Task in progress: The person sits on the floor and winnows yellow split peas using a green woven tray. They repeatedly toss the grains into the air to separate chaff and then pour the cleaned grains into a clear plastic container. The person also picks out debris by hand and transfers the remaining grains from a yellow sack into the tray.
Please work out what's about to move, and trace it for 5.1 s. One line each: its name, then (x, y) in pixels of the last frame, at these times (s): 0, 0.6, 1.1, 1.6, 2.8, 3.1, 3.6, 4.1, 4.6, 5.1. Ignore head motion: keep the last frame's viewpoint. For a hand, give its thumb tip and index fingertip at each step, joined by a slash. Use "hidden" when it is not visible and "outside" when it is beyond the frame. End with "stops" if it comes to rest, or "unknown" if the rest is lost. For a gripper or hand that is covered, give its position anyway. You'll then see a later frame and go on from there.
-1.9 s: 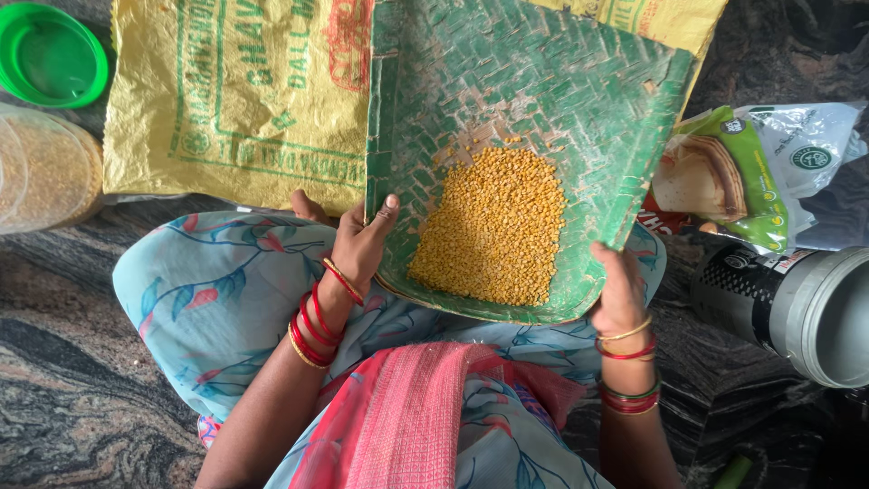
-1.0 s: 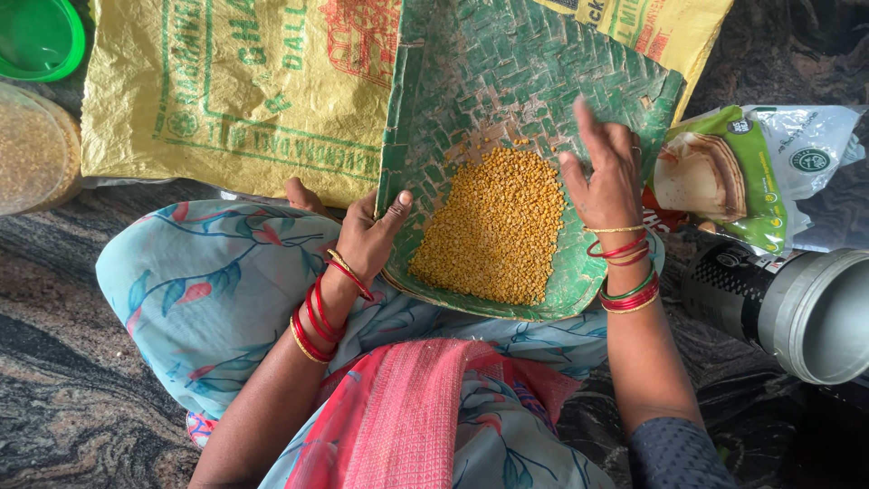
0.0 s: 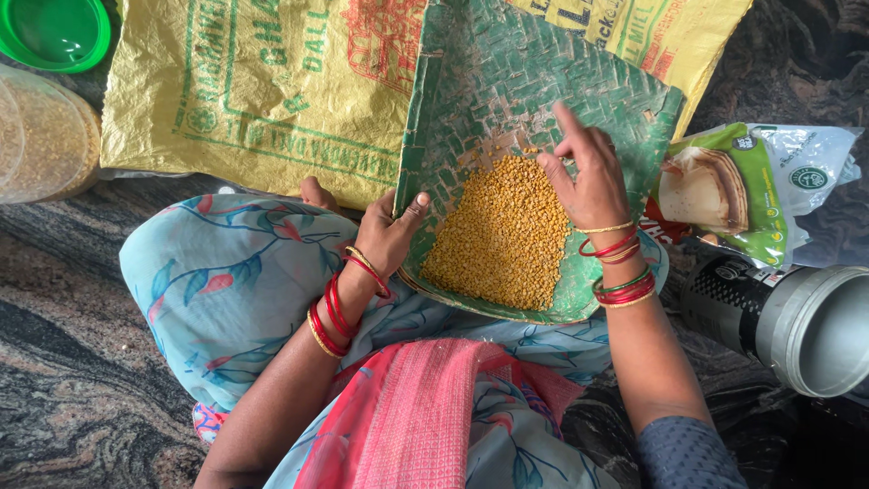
green woven winnowing tray: (530, 158) (529, 157) (533, 160) (531, 160) (519, 148) (509, 148) (584, 1) outside (489, 86) (512, 196)
heap of yellow split peas: (502, 235) (501, 238) (503, 241) (501, 242) (452, 223) (466, 222) (580, 68) outside (469, 128) (498, 239)
left hand: (427, 198)/(425, 206) (428, 200)/(426, 199) (431, 201)/(427, 205) (432, 200)/(428, 202) (387, 165)/(378, 148) (369, 153)/(390, 137) (359, 93)/(365, 51) outside (344, 132)/(355, 130) (390, 212)/(410, 192)
right hand: (541, 158)/(559, 102) (534, 155)/(558, 92) (533, 163)/(562, 93) (527, 144)/(530, 105) (604, 229)/(575, 204) (592, 221)/(566, 194) (647, 170)/(624, 152) (842, 117)/(803, 56) (563, 200)/(539, 184) (606, 289)/(587, 264)

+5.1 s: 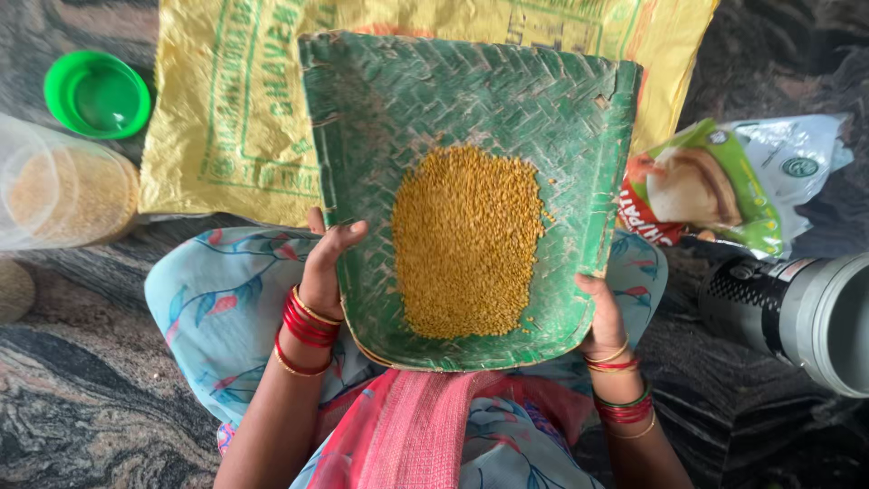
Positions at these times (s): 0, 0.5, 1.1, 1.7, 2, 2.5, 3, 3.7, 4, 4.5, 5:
green woven winnowing tray: (470, 201) (472, 215) (479, 213) (480, 214) (479, 217) (475, 213) (474, 212) (476, 209) (480, 208) stops
heap of yellow split peas: (466, 242) (472, 259) (476, 263) (472, 274) (473, 270) (460, 254) (469, 265) (469, 262) (467, 259) (467, 243) (469, 260)
left hand: (356, 228)/(376, 211) (381, 240)/(403, 234) (379, 239)/(398, 240) (385, 245)/(403, 248) (387, 244)/(405, 250) (382, 241)/(393, 246) (379, 237)/(392, 244) (381, 233)/(388, 238) (384, 232)/(393, 241) stops
right hand: (583, 274)/(564, 256) (595, 213)/(599, 195) (481, 176)/(488, 124) (430, 210)/(430, 134) (460, 188)/(464, 152) (454, 335)/(429, 300) (585, 275)/(577, 253) (526, 331)/(521, 325) (513, 263)/(499, 254) (460, 309)/(449, 280) (574, 242)/(599, 204)

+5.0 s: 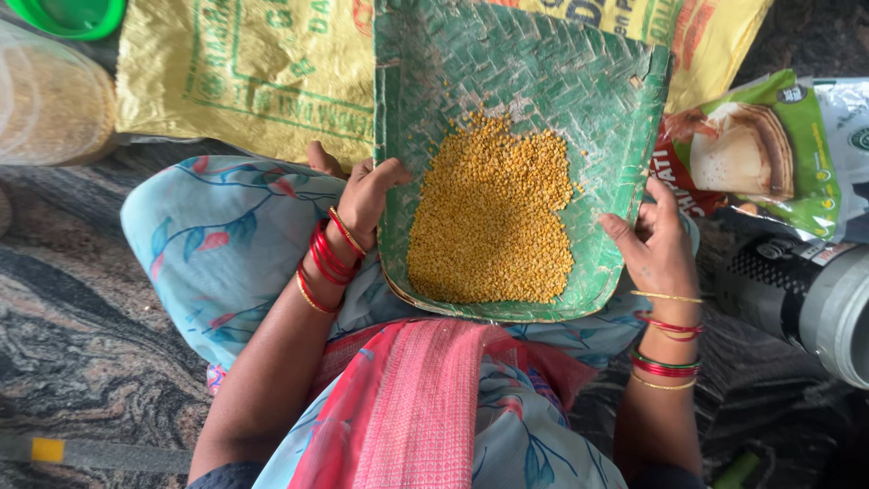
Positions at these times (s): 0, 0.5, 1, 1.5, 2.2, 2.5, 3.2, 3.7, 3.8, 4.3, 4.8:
green woven winnowing tray: (516, 160) (533, 146) (501, 132) (485, 82) (493, 62) outside outside (494, 58) (501, 26) outside outside
heap of yellow split peas: (490, 215) (495, 201) (484, 202) (479, 113) (508, 37) (546, 31) (554, 20) (489, 73) (487, 77) outside outside
left hand: (401, 166)/(409, 177) (410, 154)/(428, 147) (352, 131)/(385, 124) (344, 68)/(375, 66) (336, 47)/(356, 26) outside outside (357, 51)/(366, 34) (349, 12)/(359, 21) outside outside
right hand: (612, 209)/(647, 170) (652, 201)/(634, 179) (609, 196)/(580, 189) (603, 124)/(572, 116) (603, 123)/(575, 109) (743, 64)/(701, 43) (755, 37)/(717, 6) (600, 113)/(580, 99) (614, 101)/(583, 91) (676, 70)/(657, 49) outside

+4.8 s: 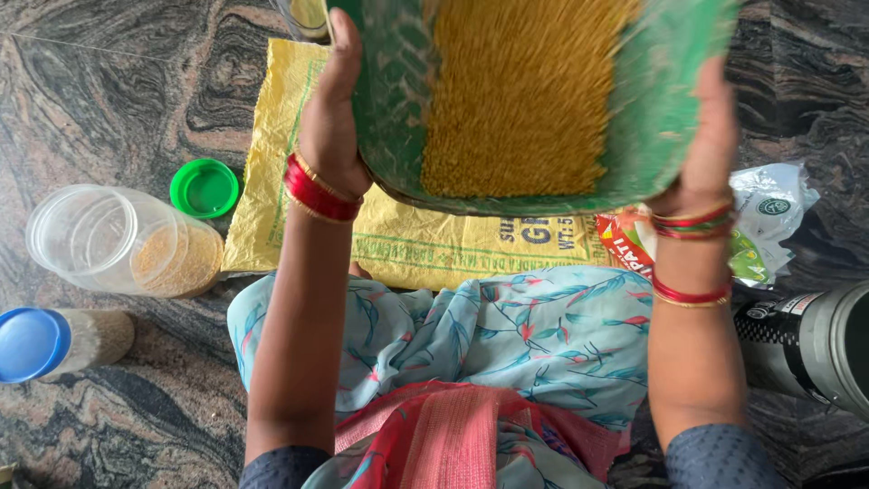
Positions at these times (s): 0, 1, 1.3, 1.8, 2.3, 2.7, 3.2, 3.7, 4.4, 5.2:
green woven winnowing tray: (530, 61) (467, 175) (483, 127) (474, 190) (507, 51) (471, 191) (498, 229) (490, 229) stops
heap of yellow split peas: (520, 92) (481, 152) (488, 167) (476, 200) (520, 68) (471, 219) (493, 256) (487, 253) stops
left hand: (339, 64)/(385, 55) (380, 189)/(396, 186) (382, 137)/(388, 124) (391, 187)/(401, 185) (365, 117)/(374, 97) (382, 198)/(401, 203) (421, 262)/(416, 263) (424, 260)/(420, 260) (430, 262)/(427, 263) (429, 265)/(427, 265)
right hand: (698, 91)/(653, 68) (553, 200)/(540, 196) (587, 154)/(573, 147) (549, 198)/(538, 193) (645, 112)/(620, 101) (559, 229)/(541, 227) (587, 276)/(592, 282) (540, 200)/(531, 196) (537, 204)/(537, 163) (575, 197)/(566, 188)

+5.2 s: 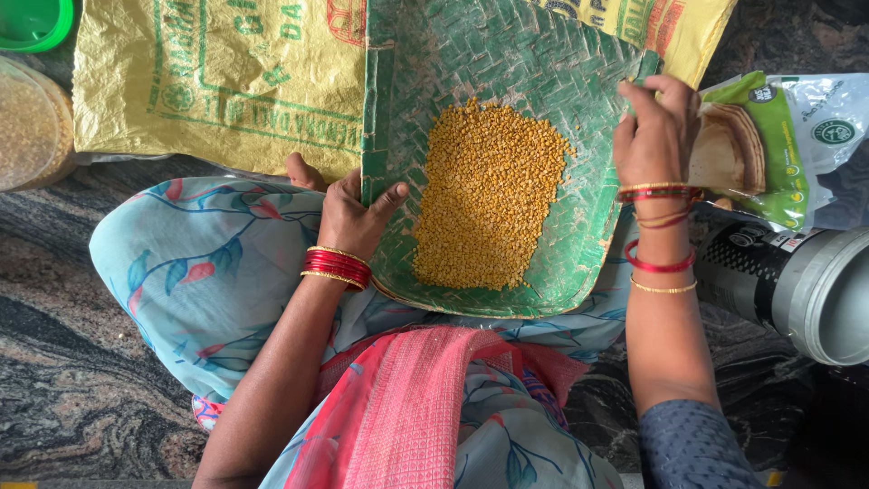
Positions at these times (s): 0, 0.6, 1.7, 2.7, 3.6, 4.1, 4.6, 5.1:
green woven winnowing tray: (502, 155) (504, 156) (508, 153) (512, 161) (523, 156) (524, 73) hidden hidden
heap of yellow split peas: (487, 193) (488, 193) (479, 194) (487, 184) (494, 200) (432, 156) hidden hidden
left hand: (405, 187)/(399, 179) (405, 184)/(397, 179) (405, 176)/(397, 168) (411, 178)/(403, 179) (403, 180)/(397, 179) (343, 139)/(349, 102) unknown
right hand: (630, 120)/(624, 102) (606, 133)/(591, 118) (549, 293)/(527, 288) (451, 289)/(426, 279) (627, 216)/(668, 166) (643, 209)/(628, 154) unknown

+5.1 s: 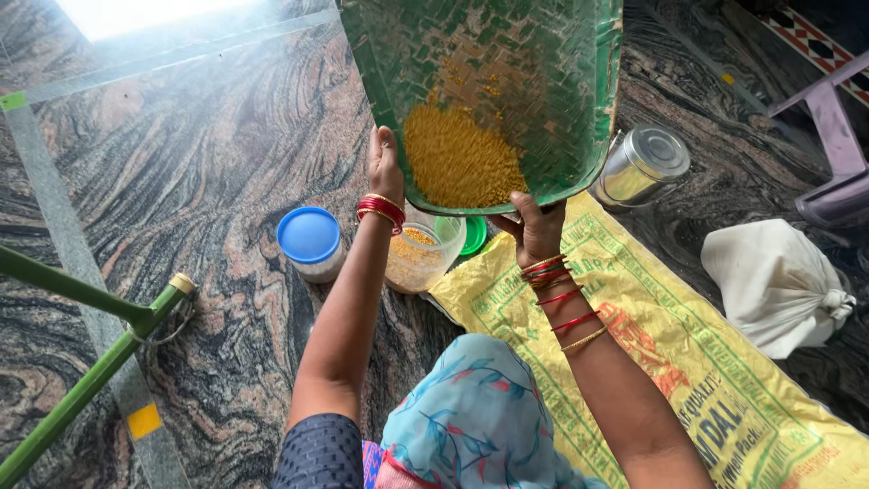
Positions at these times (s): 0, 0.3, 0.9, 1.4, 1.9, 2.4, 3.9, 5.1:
green woven winnowing tray: (489, 88) (488, 87) (469, 83) (448, 82) (393, 103) (330, 126) (455, 64) (673, 377)
heap of yellow split peas: (459, 160) (457, 172) (454, 175) (448, 178) (443, 183) (419, 235) stops
left hand: (384, 130)/(376, 123) (374, 131)/(378, 119) (371, 136)/(377, 122) (373, 132)/(387, 144) (374, 135)/(388, 127) (370, 153)/(404, 139) (402, 131)/(415, 128) (608, 371)/(603, 342)
right hand: (517, 194)/(534, 170) (519, 191)/(541, 164) (518, 191)/(543, 165) (504, 200)/(527, 172) (485, 219)/(509, 182) (470, 235)/(513, 171) (532, 205)/(581, 160) (633, 459)/(607, 442)

